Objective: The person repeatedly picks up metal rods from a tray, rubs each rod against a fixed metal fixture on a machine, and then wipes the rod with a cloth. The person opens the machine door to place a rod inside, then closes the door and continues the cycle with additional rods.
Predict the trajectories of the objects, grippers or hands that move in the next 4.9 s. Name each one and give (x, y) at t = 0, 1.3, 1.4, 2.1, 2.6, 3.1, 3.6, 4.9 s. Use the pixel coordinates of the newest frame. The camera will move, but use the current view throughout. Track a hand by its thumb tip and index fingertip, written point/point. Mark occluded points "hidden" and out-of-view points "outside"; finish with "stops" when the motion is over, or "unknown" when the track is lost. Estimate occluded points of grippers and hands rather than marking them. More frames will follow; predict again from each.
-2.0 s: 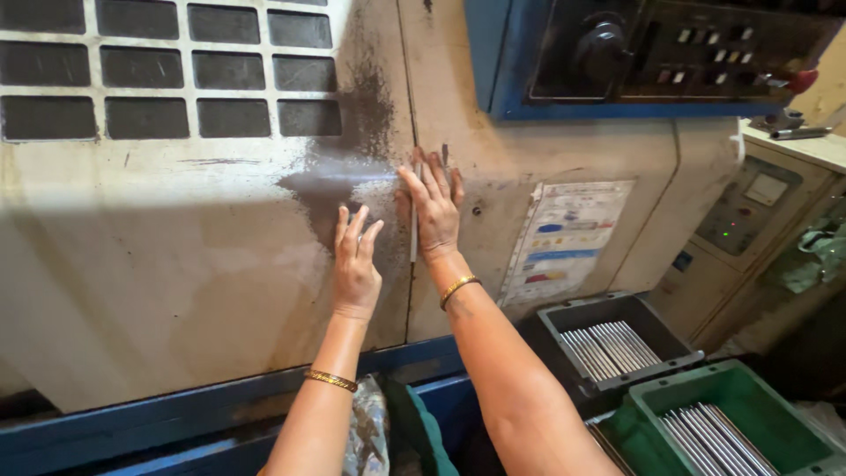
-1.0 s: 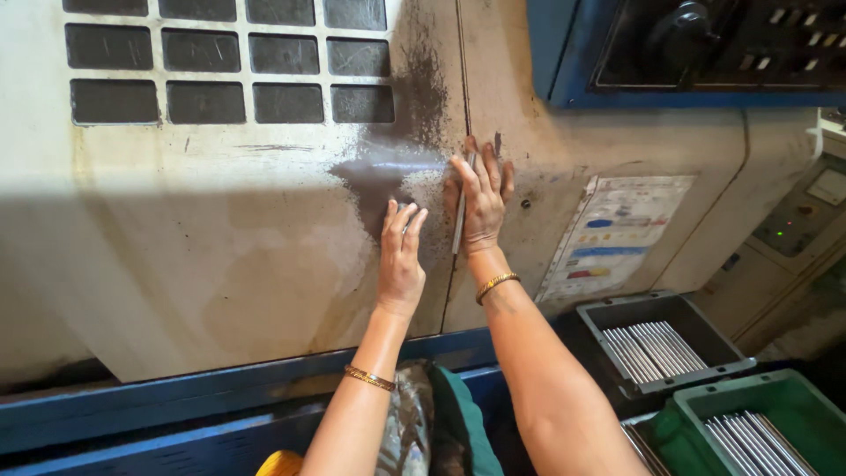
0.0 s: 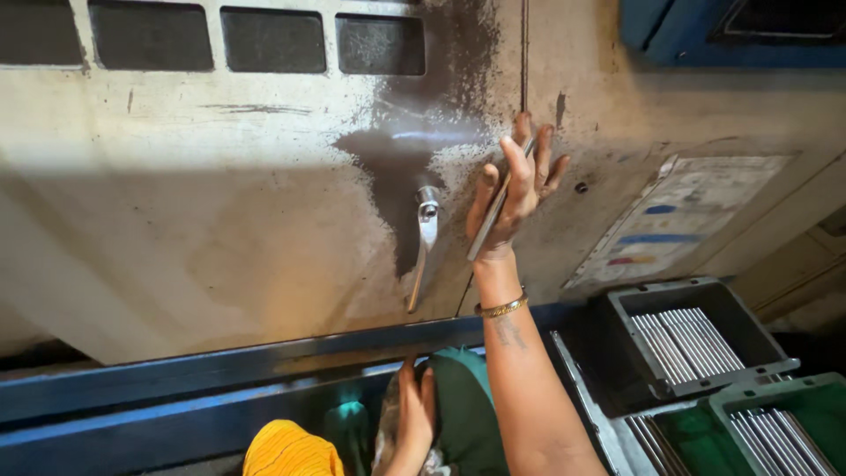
steel rod: (500, 201) (477, 460) outside (457, 448) (483, 424) outside (558, 465) (612, 381)
floral patterned rag: (394, 430) (363, 451) (361, 450) (344, 454) (294, 468) outside outside (379, 377)
teal green cloth: (465, 413) (465, 413) (469, 415) (460, 430) (448, 444) outside stops
left hand: (428, 373)/(413, 353) outside outside outside/(372, 467) (268, 437)/(273, 412) outside/(161, 475) (407, 400)/(417, 341) (530, 402)/(528, 350)
right hand: (488, 166)/(502, 140) (438, 454)/(454, 444) outside/(450, 467) (423, 454)/(439, 449) (447, 434)/(464, 429) outside outside (690, 429)/(627, 428)

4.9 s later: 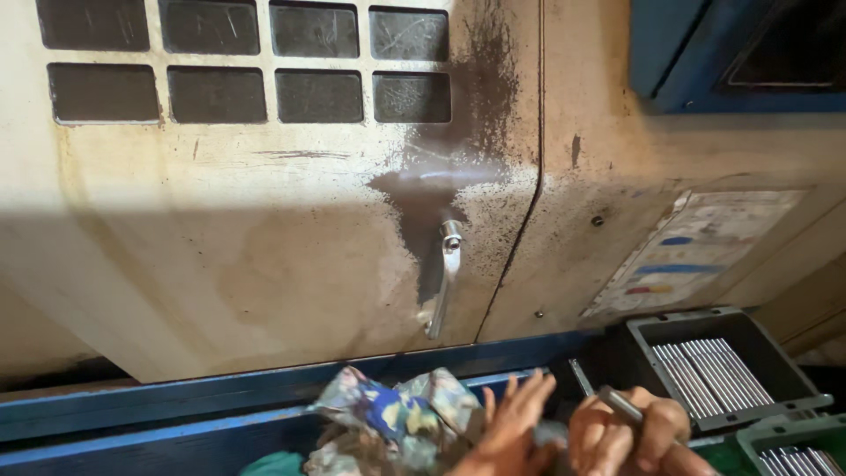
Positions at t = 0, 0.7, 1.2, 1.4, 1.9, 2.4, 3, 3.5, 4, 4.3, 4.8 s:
steel rod: (634, 414) (490, 376) (563, 284) (544, 243) (514, 270) (507, 276) (502, 272) (504, 269) (511, 268) (544, 265) (530, 262)
left hand: (552, 433)/(549, 380) (417, 345)/(419, 322) (454, 262)/(452, 220) (450, 268)/(456, 219) (455, 273)/(450, 228) (461, 264)/(443, 230) (462, 262)/(443, 228) (461, 260)/(445, 228) (453, 264)/(445, 228) (446, 274)/(446, 229) (446, 266)/(445, 229)
right hand: (714, 464)/(651, 461) (481, 345)/(466, 350) (559, 247)/(532, 242) (546, 230)/(556, 173) (504, 238)/(500, 225) (482, 232)/(484, 237) (476, 222)/(482, 238) (479, 220)/(483, 231) (485, 222)/(490, 226) (533, 230)/(542, 220) (530, 233)/(538, 227)

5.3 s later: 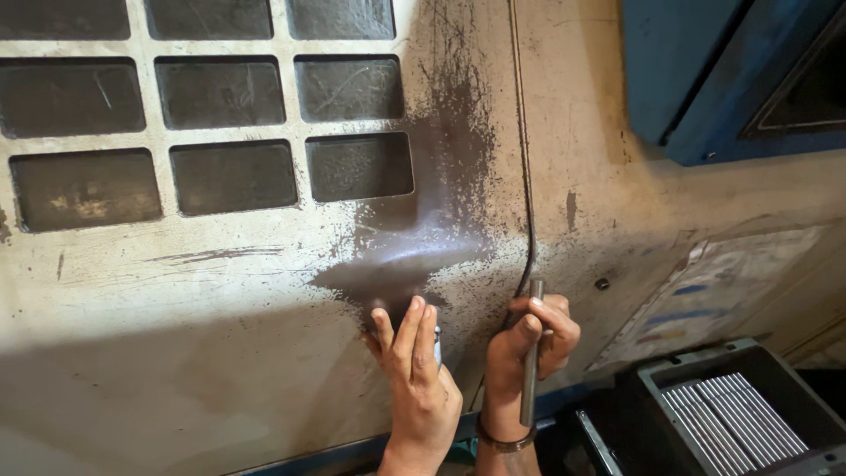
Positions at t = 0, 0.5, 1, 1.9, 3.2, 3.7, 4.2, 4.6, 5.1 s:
steel rod: (531, 352) (531, 354) (540, 352) (685, 246) (429, 187) (430, 181) (427, 177) (425, 173) (416, 175)
steel rod: hidden hidden hidden hidden (394, 209) (378, 218) (400, 203) (374, 208) (371, 208)
sliding machine door with grid window: (225, 262) (225, 262) (214, 257) (137, 252) (65, 282) stops
left hand: (434, 343)/(429, 310) (434, 346)/(432, 311) (419, 355)/(418, 314) (260, 349)/(246, 299) (232, 406)/(211, 362) (227, 410)/(207, 372) (227, 406)/(209, 362) (230, 404)/(213, 361) (224, 407)/(205, 362)
right hand: (530, 320)/(538, 305) (529, 321)/(537, 305) (533, 324)/(544, 307) (488, 231)/(477, 237) (435, 181)/(415, 180) (418, 169)/(388, 187) (375, 204)/(397, 185) (350, 220)/(386, 181) (345, 219)/(382, 181)

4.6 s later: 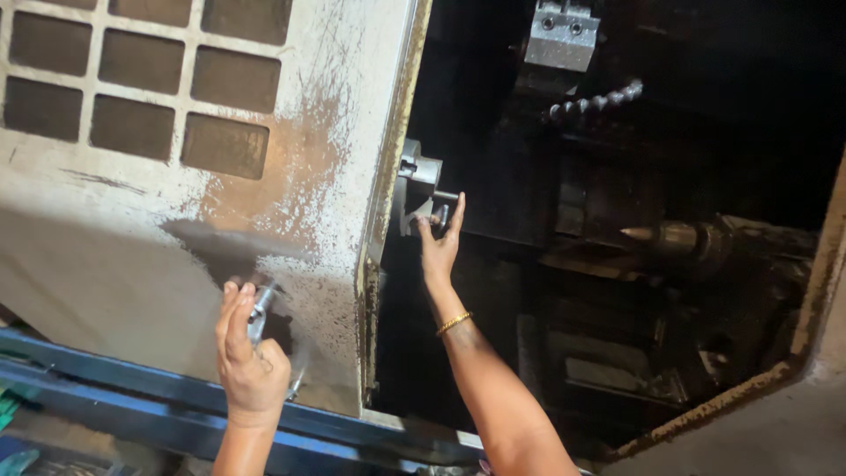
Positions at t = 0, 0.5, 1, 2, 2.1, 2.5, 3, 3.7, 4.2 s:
steel rod: (444, 216) (442, 215) (439, 214) (441, 209) (446, 215) (595, 207) outside (842, 371) outside
sliding machine door with grid window: (178, 201) (177, 198) (175, 197) (197, 180) (199, 177) (253, 178) (287, 193) (335, 215) (384, 238)
left hand: (251, 339)/(246, 298) (246, 339)/(239, 296) (244, 338)/(238, 296) (256, 307)/(253, 265) (257, 305)/(255, 263) (245, 291)/(235, 243) unknown
right hand: (418, 220)/(464, 193) (415, 218)/(461, 192) (415, 218)/(462, 193) (422, 229)/(458, 190) (428, 233)/(456, 196) (568, 229)/(575, 195) outside (823, 377)/outside outside/(603, 464)

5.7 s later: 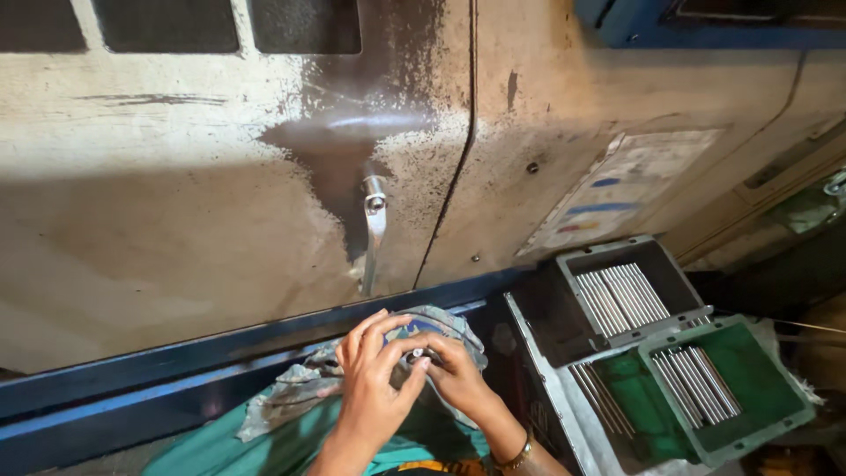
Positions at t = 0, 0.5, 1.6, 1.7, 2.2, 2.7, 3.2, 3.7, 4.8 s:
steel rod: (418, 354) (437, 363) (582, 293) (581, 299) (568, 315) hidden hidden hidden hidden
floral patterned rag: (357, 364) (357, 364) (357, 364) (357, 364) (357, 364) (357, 364) (357, 364) (400, 360) (417, 350)
left hand: (426, 362)/(420, 340) (435, 363)/(432, 354) (477, 368)/(493, 349) (471, 377)/(486, 357) (466, 378)/(479, 360) (463, 367)/(477, 353) (461, 369)/(471, 345) (410, 345)/(405, 341) (387, 348)/(375, 320)
right hand: (415, 362)/(408, 347) (417, 364)/(412, 358) (578, 304)/(582, 283) (583, 312)/(584, 292) (566, 315)/(567, 304) (563, 309)/(561, 304) (597, 292)/(599, 285) (477, 325)/(475, 297) (423, 308)/(406, 313)

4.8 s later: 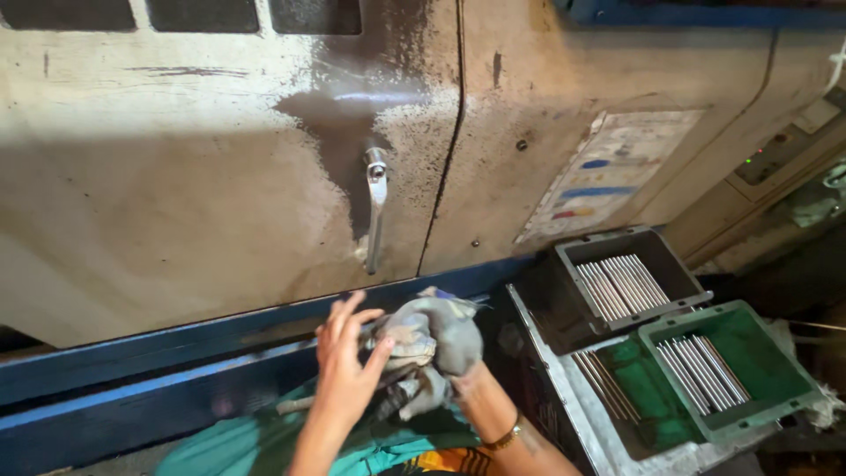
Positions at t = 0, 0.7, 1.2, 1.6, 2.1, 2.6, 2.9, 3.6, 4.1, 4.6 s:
floral patterned rag: (420, 350) (403, 346) (382, 361) (380, 360) (364, 360) (415, 344) (438, 342) (654, 350) (702, 446) (703, 432)
teal green cloth: (317, 434) (317, 434) (317, 434) (317, 434) (317, 434) (317, 434) (317, 434) (317, 434) (317, 434) (344, 412)
left hand: (389, 346)/(378, 319) (402, 354)/(390, 323) (384, 367)/(399, 347) (377, 344)/(391, 332) (350, 336)/(368, 322) (410, 369)/(405, 310) (418, 383)/(429, 348) (414, 405)/(430, 386) (416, 405)/(430, 384) (407, 473)/(414, 443)
right hand: (425, 306)/(408, 311) (410, 360)/(401, 329) (418, 406)/(377, 330) (390, 361)/(378, 316) (403, 365)/(395, 360) (453, 341)/(409, 301) (449, 319)/(442, 299) (695, 344)/(663, 348) (663, 379)/(692, 388) (472, 450)/(461, 429)

